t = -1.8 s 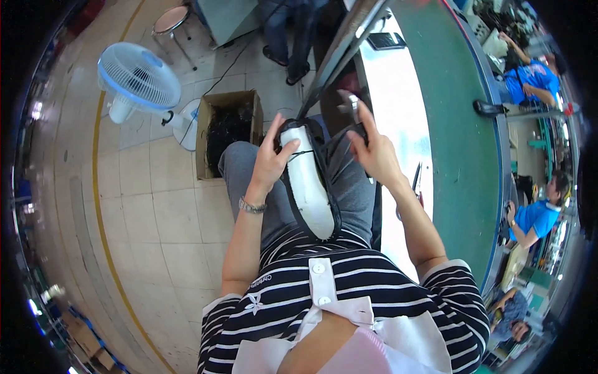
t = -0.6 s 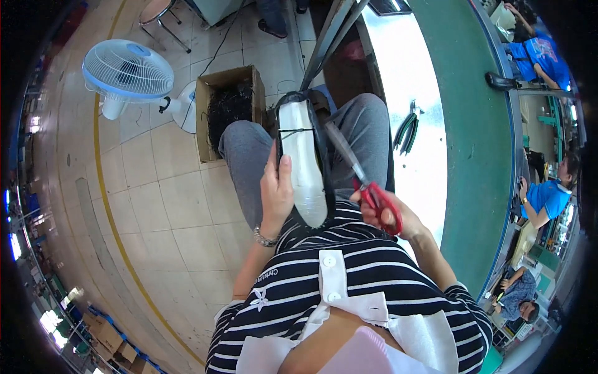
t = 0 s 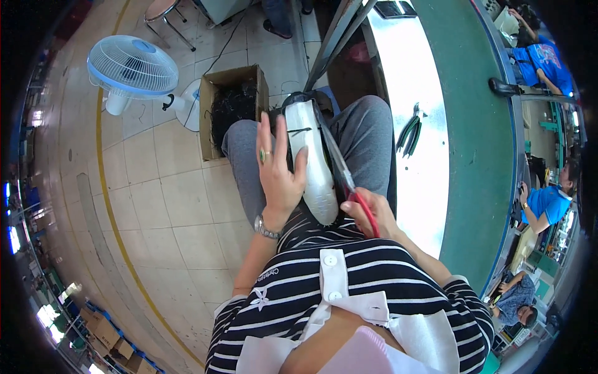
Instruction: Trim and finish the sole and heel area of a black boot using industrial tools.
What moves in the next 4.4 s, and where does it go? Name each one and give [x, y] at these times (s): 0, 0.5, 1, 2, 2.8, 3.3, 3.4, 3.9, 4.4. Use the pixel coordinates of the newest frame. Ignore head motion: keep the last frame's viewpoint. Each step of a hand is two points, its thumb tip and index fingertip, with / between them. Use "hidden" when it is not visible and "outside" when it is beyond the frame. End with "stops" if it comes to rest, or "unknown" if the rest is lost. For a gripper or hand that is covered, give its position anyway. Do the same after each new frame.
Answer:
black ankle boot on a last: [312, 161] [319, 161] [319, 161] [353, 99] [354, 113] [347, 108] stops
green-handled lasting pliers: [410, 131] [410, 131] [410, 131] [407, 128] [392, 126] [407, 91] [398, 105] [409, 98] [396, 96]
red-handled scissors: [348, 182] [431, 174] stops
left hand: [300, 145]/[282, 120] [263, 133]/[261, 122] [209, 122]/[194, 110] [367, 66]/[354, 65] [362, 134]/[367, 95] [363, 128]/[363, 95] [366, 128]/[367, 95] [366, 126]/[365, 92] [360, 127]/[361, 95]
right hand: [342, 201]/[354, 213] [419, 183]/[430, 180] [413, 132]/[424, 126] [411, 138]/[407, 107] [393, 138]/[393, 105] [402, 98]/[409, 67] [395, 108]/[395, 81] [399, 105]/[403, 78] [397, 111]/[395, 65]

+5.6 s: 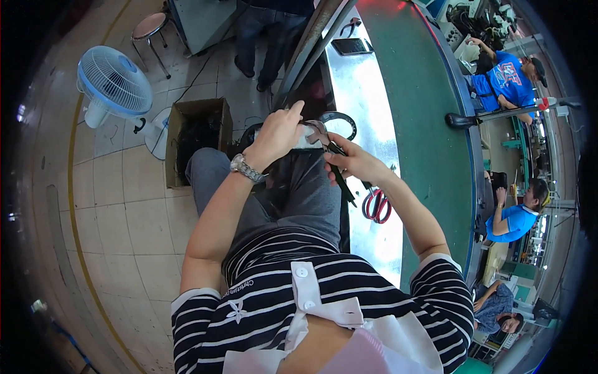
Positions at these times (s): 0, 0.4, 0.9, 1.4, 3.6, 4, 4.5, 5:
black ankle boot on a last: [302, 136] [300, 135] [303, 132] [299, 132] [295, 152] [230, 174] [263, 181] [264, 184]
green-handled lasting pliers: [334, 155] [342, 136] [322, 134] [317, 121] [325, 136] [282, 178] [262, 195] [274, 204]
left hand: [300, 132]/[298, 110] [293, 151]/[299, 120] [297, 146]/[299, 122] [297, 147]/[295, 125] [274, 175]/[254, 118] [206, 165]/[203, 167] [249, 199]/[243, 189] [237, 178]/[251, 167]
right hand: [325, 155]/[318, 141] [340, 147]/[336, 116] [324, 139]/[327, 104] [318, 141]/[320, 102] [328, 149]/[324, 121] [287, 196]/[276, 162] [291, 207]/[255, 181] [290, 214]/[261, 192]

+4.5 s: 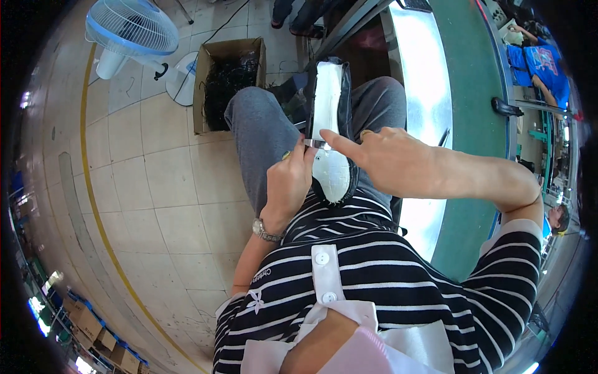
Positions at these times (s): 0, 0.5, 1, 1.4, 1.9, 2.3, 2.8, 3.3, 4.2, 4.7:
green-handled lasting pliers: [335, 147] [343, 158] [334, 108] [327, 77] [329, 87] [324, 98] [332, 118] [354, 131] [336, 164] [328, 155]
left hand: [312, 151]/[304, 138] [300, 125]/[310, 113] [321, 123]/[316, 103] [324, 123]/[317, 100] [319, 121]/[311, 102] [321, 122]/[311, 101] [330, 139]/[320, 111] [293, 129]/[322, 123] [324, 154]/[315, 130] [329, 167]/[324, 140]
right hand: [367, 164]/[327, 130] [360, 171]/[330, 143] [352, 130]/[318, 91] [339, 95]/[309, 61] [346, 102]/[316, 73] [342, 117]/[313, 82] [349, 134]/[321, 102] [371, 151]/[348, 113] [355, 176]/[321, 147] [355, 151]/[308, 136]

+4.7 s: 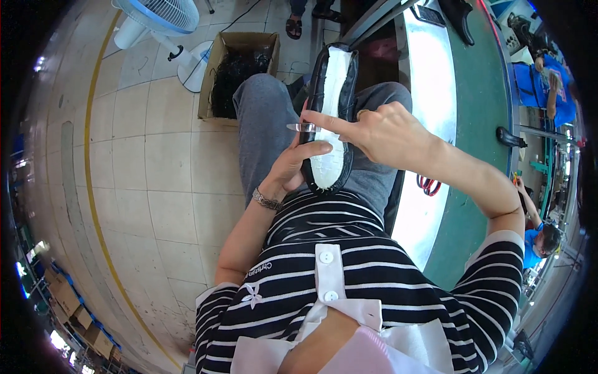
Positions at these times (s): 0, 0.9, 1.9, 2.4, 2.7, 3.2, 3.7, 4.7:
black ankle boot on a last: [331, 117] [331, 117] [328, 116] [327, 117] [329, 114] [334, 118] [341, 135] [324, 80]
green-handled lasting pliers: [327, 131] [364, 145] [326, 175] [331, 109] [346, 53] [416, 97] [393, 176] [427, 141]
left hand: [327, 148]/[325, 125] [292, 138]/[329, 139] [320, 180]/[323, 169] [333, 182]/[329, 161] [330, 163]/[328, 137] [345, 128]/[333, 96] [332, 187]/[324, 113] [301, 127]/[362, 65]
right hand: [355, 133]/[309, 108] [377, 148]/[323, 156] [343, 176]/[302, 160] [338, 131]/[311, 86] [345, 80]/[321, 41] [409, 103]/[402, 87] [385, 160]/[371, 176] [413, 140]/[419, 126]

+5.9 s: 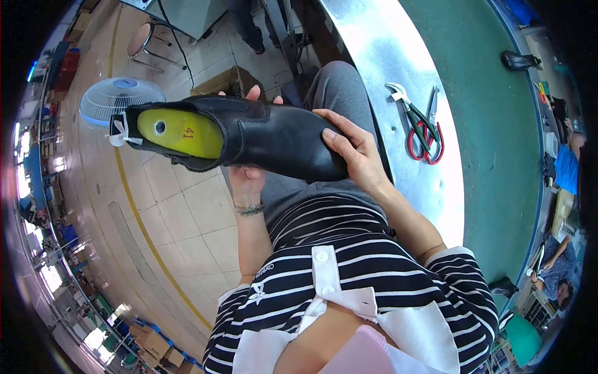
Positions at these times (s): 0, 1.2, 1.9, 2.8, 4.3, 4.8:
black ankle boot on a last: [238, 136] [249, 128] [299, 95] [500, 130] hidden [490, 131]
left hand: [232, 175]/[226, 93] [268, 171]/[230, 86] [289, 129]/[285, 91] [342, 135]/[334, 104] [370, 92]/[362, 66] [391, 81]/[388, 45]
right hand: [324, 138]/[318, 113] [333, 120]/[321, 108] [327, 170]/[322, 123] [492, 144]/[494, 152] outside outside

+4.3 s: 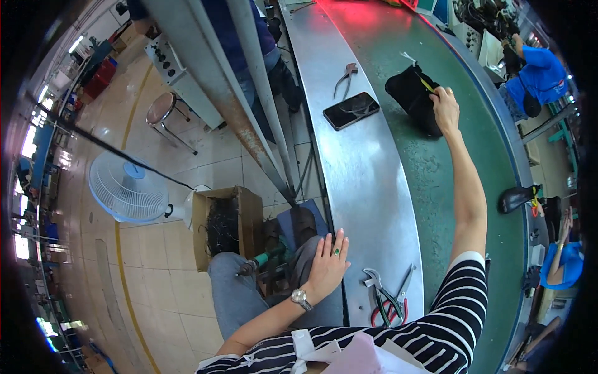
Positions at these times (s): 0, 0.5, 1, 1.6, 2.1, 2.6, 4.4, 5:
black ankle boot on a last: [416, 98] [375, 330] [235, 334] [219, 306] [228, 328] [207, 332] [210, 326] [217, 332]
green-handled lasting pliers: [382, 295] [382, 295] [382, 295] [381, 286] [362, 301] [250, 304] [212, 285] [245, 292]
left hand: [348, 263]/[346, 239] [351, 305]/[368, 246] [276, 339]/[237, 278] [230, 327]/[230, 301] [238, 301]/[245, 283] [217, 272]/[226, 248] [232, 267]/[239, 249] [231, 275]/[235, 251]
right hand: [432, 93]/[436, 91] [472, 242]/[471, 236] [272, 358]/[264, 302] [380, 290]/[392, 271] [358, 295]/[361, 280] [256, 309]/[263, 271] [243, 289]/[209, 257] [267, 300]/[241, 270]

